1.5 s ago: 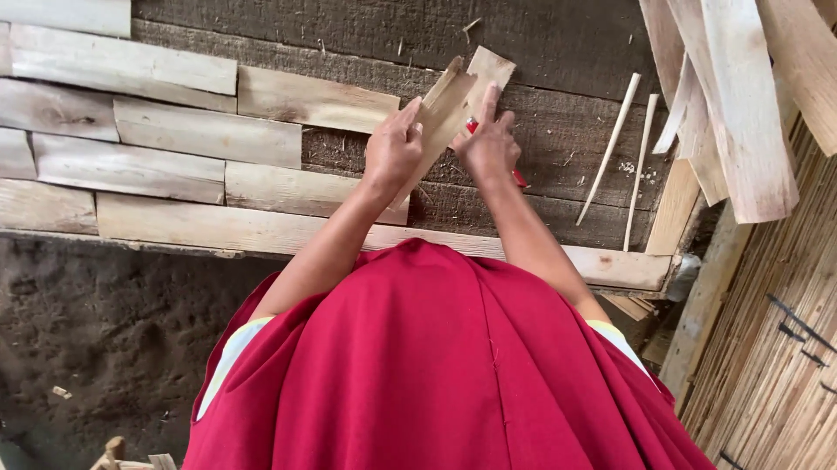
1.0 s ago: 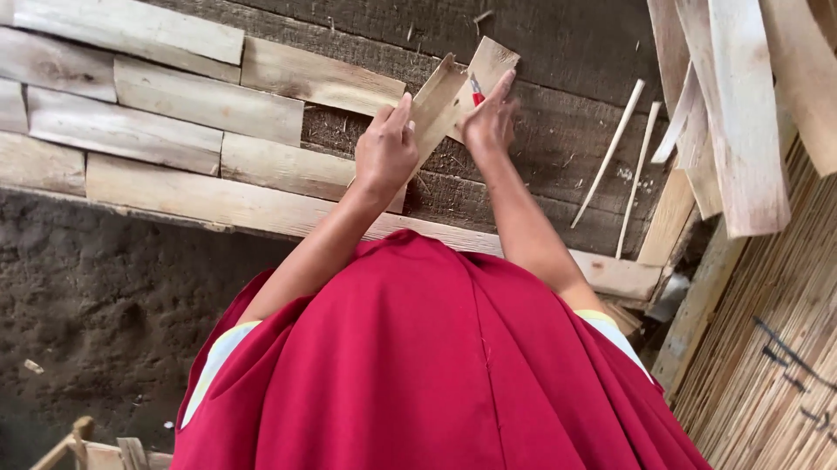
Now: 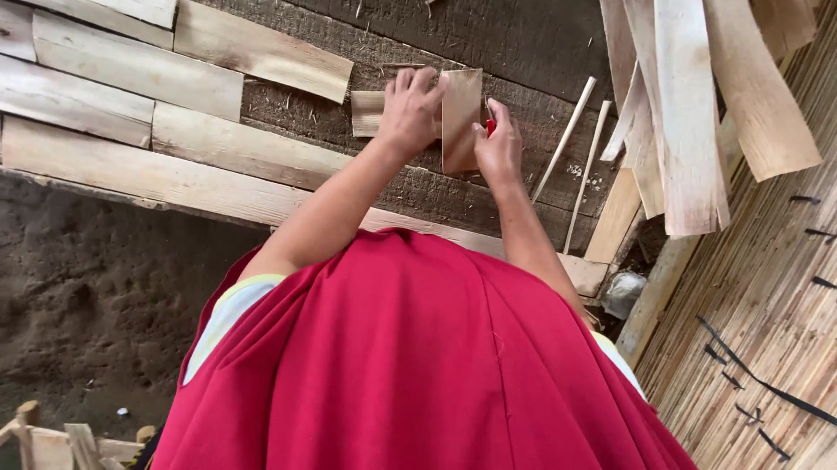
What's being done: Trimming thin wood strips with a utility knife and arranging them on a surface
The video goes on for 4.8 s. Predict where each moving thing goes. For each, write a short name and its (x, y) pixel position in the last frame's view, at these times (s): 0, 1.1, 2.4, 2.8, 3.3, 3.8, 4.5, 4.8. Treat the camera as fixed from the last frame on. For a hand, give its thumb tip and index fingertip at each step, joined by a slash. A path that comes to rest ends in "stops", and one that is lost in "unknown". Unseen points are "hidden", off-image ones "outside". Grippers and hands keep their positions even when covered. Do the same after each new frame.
curved tan wood strip: (412, 114) (401, 124) (402, 121) (400, 120) stops
flat pale rectangular wood strip: (462, 120) (436, 125) (434, 125) (433, 123) (435, 124) (430, 126) stops
red utility knife: (494, 137) (455, 181) (470, 166) (469, 164) (472, 159) (460, 156) (459, 178) (464, 201)
left hand: (427, 117)/(447, 80) (427, 147)/(440, 115) (429, 150)/(437, 117) (429, 151)/(439, 118) (431, 152)/(440, 118) (423, 155)/(440, 116) stops
right hand: (475, 126)/(488, 103) (419, 172)/(453, 141) (445, 164)/(458, 153) (445, 163)/(460, 155) (456, 147)/(471, 145) (450, 127)/(461, 125) (446, 157)/(455, 156) (451, 175)/(460, 177)

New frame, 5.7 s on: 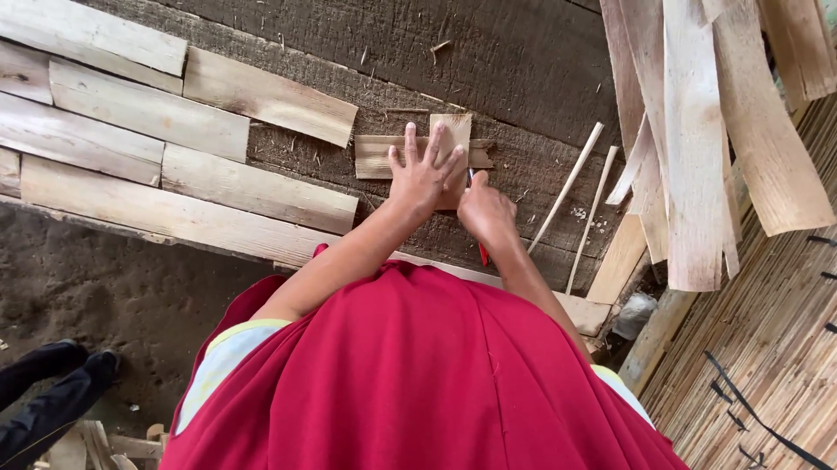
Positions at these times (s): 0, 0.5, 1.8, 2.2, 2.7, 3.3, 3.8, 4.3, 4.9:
curved tan wood strip: (417, 157) (418, 158) (416, 156) (417, 155) (416, 157) (414, 155) (414, 153) (421, 157) (422, 177)
flat pale rectangular wood strip: (449, 161) (450, 161) (449, 161) (451, 159) (449, 163) (447, 160) (449, 158) (454, 166) (458, 188)
red utility knife: (477, 217) (483, 193) (483, 186) (482, 187) (487, 238) (478, 190) (477, 231) (492, 244) (525, 265)
left hand: (443, 189)/(460, 151) (440, 190)/(459, 152) (443, 189)/(458, 150) (444, 188)/(461, 149) (445, 187)/(457, 150) (441, 187)/(458, 149) (444, 185)/(457, 147) (441, 185)/(445, 136) (431, 174)/(453, 125)
right hand: (469, 192)/(473, 191) (475, 170)/(483, 169) (472, 161)/(481, 160) (470, 164)/(478, 160) (469, 212)/(476, 211) (465, 165)/(476, 159) (464, 208)/(473, 206) (477, 213)/(480, 217) (451, 203)/(457, 193)

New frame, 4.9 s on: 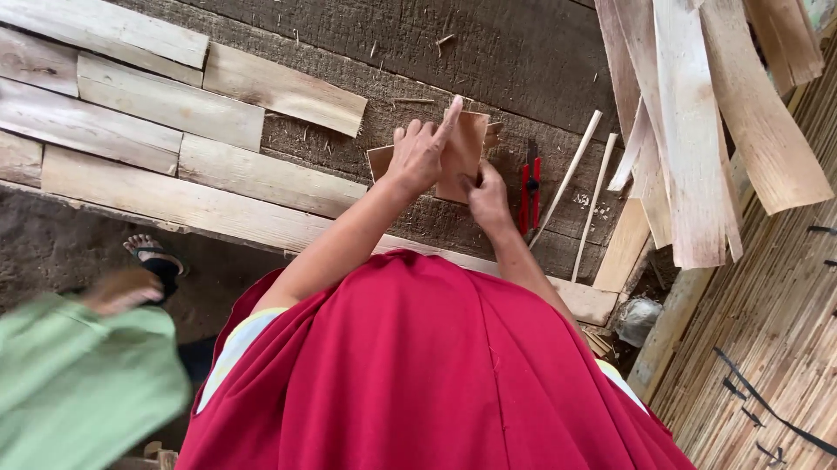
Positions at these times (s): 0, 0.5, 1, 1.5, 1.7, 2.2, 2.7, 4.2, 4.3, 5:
curved tan wood strip: (425, 154) (444, 165) (445, 187) (434, 198) (442, 191) (440, 194) (438, 191) (428, 148) stops
flat pale rectangular wood strip: (462, 155) (545, 139) stops
red utility knife: (530, 191) (530, 191) (530, 191) (530, 191) (530, 191) (530, 191) (530, 191) (506, 183) (502, 181) (496, 182)
left hand: (435, 152)/(456, 100) (470, 142)/(469, 125) (484, 170)/(472, 168) (470, 172)/(465, 173) (481, 169)/(478, 170) (484, 182)/(477, 168) (482, 178)/(473, 163) (476, 157)/(475, 115) (465, 155)/(471, 114) (469, 156)/(481, 120)
right hand: (454, 179)/(461, 169) (519, 138)/(507, 151) (506, 149)/(511, 172) (473, 159)/(493, 168) (506, 142)/(505, 163) (496, 166)/(502, 174) (491, 153)/(492, 156) (492, 187)/(510, 151) (488, 186)/(504, 149) (481, 182)/(497, 145)

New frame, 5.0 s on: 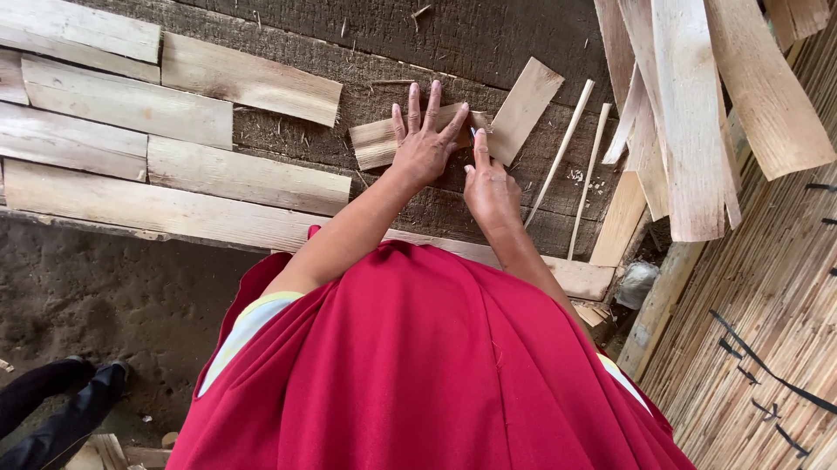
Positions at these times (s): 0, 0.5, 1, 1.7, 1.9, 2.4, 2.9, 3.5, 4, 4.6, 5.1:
curved tan wood strip: (411, 134) (412, 136) (411, 135) (412, 135) (412, 135) (423, 144) (428, 165) (389, 146) stops
red utility knife: (483, 167) (483, 183) (487, 173) (484, 172) (485, 188) (522, 149) (529, 143) (487, 158) (461, 160) (459, 154) (465, 164)
left hand: (457, 142)/(466, 104) (442, 146)/(465, 107) (454, 140)/(467, 104) (456, 144)/(466, 107) (457, 144)/(465, 106) (466, 144)/(462, 122) (475, 158)/(465, 142) (433, 138)/(429, 97) (431, 139)/(423, 96) (429, 139)/(435, 102) (434, 140)/(436, 100)
right hand: (470, 168)/(483, 128) (479, 182)/(486, 143) (476, 171)/(488, 131) (471, 169)/(480, 135) (473, 187)/(483, 153) (497, 163)/(515, 159) (491, 145)/(522, 139) (472, 160)/(484, 157) (449, 166)/(460, 154) (454, 160)/(461, 155) (460, 172)/(466, 166)

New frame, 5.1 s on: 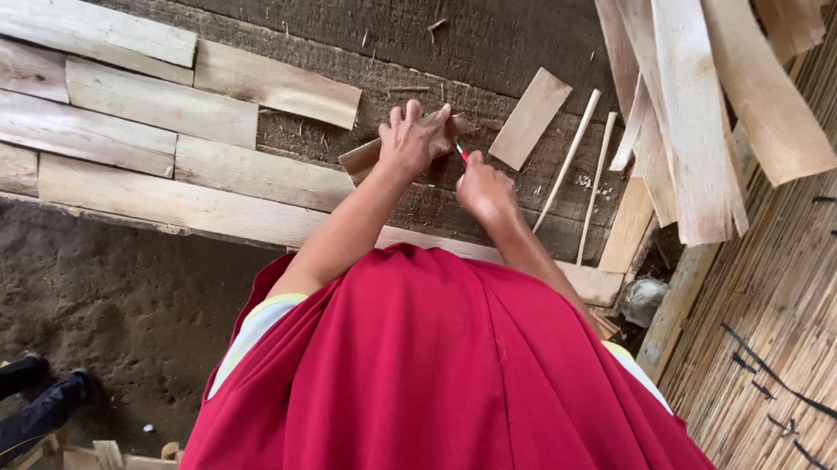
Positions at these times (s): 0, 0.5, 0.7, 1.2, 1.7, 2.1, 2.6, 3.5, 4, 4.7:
curved tan wood strip: (398, 150) (422, 155) (437, 154) (411, 148) (414, 145) (414, 146) (413, 142) (446, 167) (461, 139) (380, 130)
red utility knife: (473, 170) (503, 157) (507, 161) (501, 164) (489, 167) (488, 165) (483, 168) (537, 204) stops
small jagged wood scrap: hidden hidden hidden hidden hidden hidden hidden (514, 154) (521, 190) (521, 190)
left hand: (444, 147)/(445, 108) (471, 148)/(471, 100) (481, 152)/(485, 103) (463, 142)/(462, 94) (459, 140)/(460, 89) (460, 140)/(462, 95) (459, 141)/(463, 95) (497, 159)/(499, 115) (438, 111)/(424, 93) (316, 116)/(322, 109)
right hand: (469, 178)/(475, 172) (478, 151)/(488, 158) (500, 148)/(501, 151) (494, 155)/(500, 152) (485, 170)/(495, 160) (485, 168)/(485, 162) (483, 178)/(487, 165) (519, 149)/(515, 154) (505, 155)/(501, 148) (447, 131)/(451, 133)

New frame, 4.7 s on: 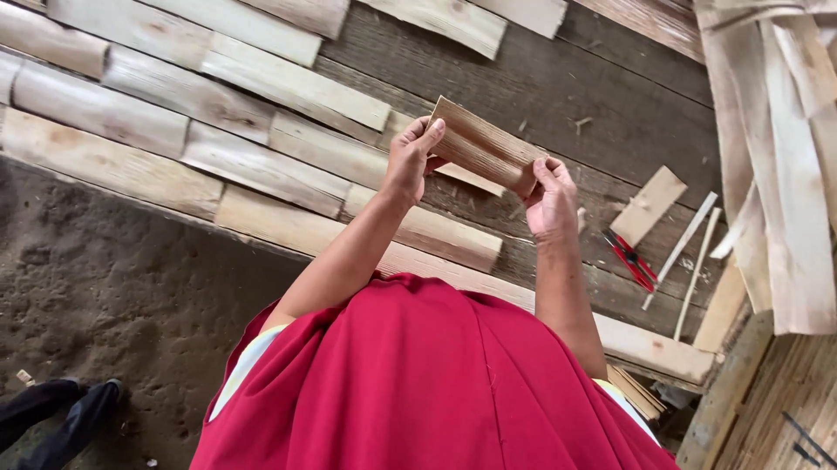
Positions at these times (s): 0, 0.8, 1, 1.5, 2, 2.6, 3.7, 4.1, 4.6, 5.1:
curved tan wood strip: (487, 148) (360, 47) (357, 39) (355, 27) (357, 24) (356, 22) (353, 20) (354, 17) (379, 16) (379, 16)
left hand: (441, 123)/(444, 120) (403, 115)/(387, 72) (402, 107)/(386, 66) (401, 109)/(386, 64) unknown
right hand: (542, 161)/(544, 164) (440, 81)/(445, 78) (436, 77)/(442, 74) (430, 67)/(441, 66) (430, 63)/(438, 62) (430, 75)/(438, 64) (425, 77)/(436, 62) (422, 77)/(435, 57) (431, 83)/(444, 68) (445, 115)/(453, 109)

